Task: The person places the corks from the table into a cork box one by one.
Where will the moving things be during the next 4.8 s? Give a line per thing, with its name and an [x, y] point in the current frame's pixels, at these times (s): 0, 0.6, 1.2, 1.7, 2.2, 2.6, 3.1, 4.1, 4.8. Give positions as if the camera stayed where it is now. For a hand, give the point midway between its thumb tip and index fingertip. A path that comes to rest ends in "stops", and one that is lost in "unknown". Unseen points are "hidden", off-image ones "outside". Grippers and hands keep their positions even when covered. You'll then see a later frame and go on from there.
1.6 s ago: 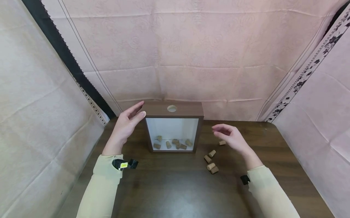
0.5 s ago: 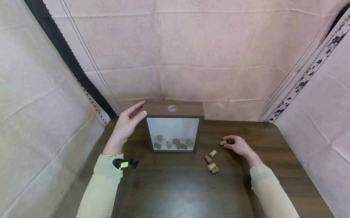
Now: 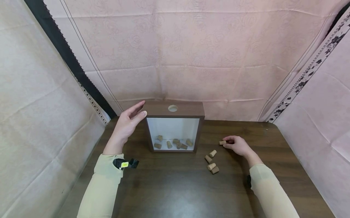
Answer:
tan cork: [223, 143] [221, 139] [219, 118] [201, 105] [178, 105] [174, 104] [174, 108] hidden hidden
right hand: [222, 142] [220, 138] [219, 117] [203, 103] [180, 103] [172, 103] [172, 105] [173, 106] [176, 106]

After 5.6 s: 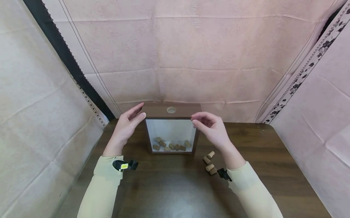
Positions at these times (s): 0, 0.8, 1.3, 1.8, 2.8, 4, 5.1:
tan cork: [211, 155] [211, 155] [211, 155] [210, 155] [211, 156] [181, 107] [172, 126]
right hand: [191, 120] [205, 141] [210, 150] [208, 155] [208, 155] [181, 106] [170, 108]

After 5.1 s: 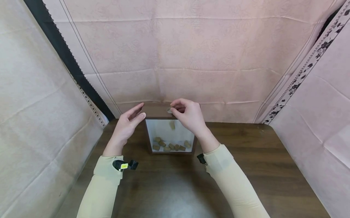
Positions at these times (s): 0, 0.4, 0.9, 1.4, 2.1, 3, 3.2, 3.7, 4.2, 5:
right hand: [170, 108] [170, 108] [170, 108] [171, 108] [185, 121] [206, 153] [207, 155] [206, 158] stops

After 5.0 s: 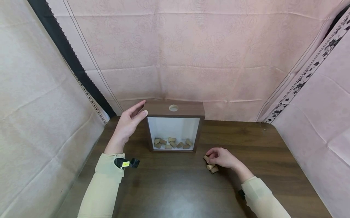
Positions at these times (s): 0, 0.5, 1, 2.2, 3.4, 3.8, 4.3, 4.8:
tan cork: [207, 159] [209, 156] [210, 152] [219, 119] [177, 105] [175, 105] hidden hidden
right hand: [206, 159] [208, 157] [209, 152] [220, 118] [176, 102] [174, 103] stops

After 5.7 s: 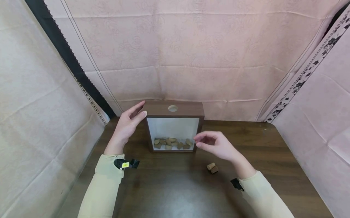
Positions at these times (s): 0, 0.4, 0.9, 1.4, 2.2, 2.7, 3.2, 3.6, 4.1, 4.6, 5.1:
tan cork: [211, 166] [211, 166] [211, 166] [210, 166] [210, 164] [213, 154] [214, 145] [214, 138] [208, 130] [202, 123] [192, 112]
right hand: [195, 142] [199, 155] [205, 163] [207, 165] [206, 163] [208, 153] [211, 144] [211, 138] [205, 129] [200, 121] [191, 111]

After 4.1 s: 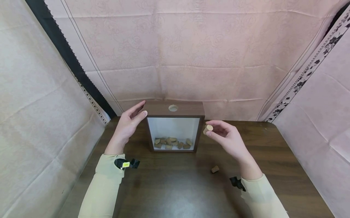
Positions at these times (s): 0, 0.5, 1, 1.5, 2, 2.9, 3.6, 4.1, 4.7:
tan cork: [208, 130] [202, 122] [192, 112] [180, 106] [174, 106] hidden hidden hidden hidden
right hand: [206, 129] [200, 121] [192, 110] [178, 105] [172, 104] [171, 106] [176, 111] [195, 135] [207, 155]

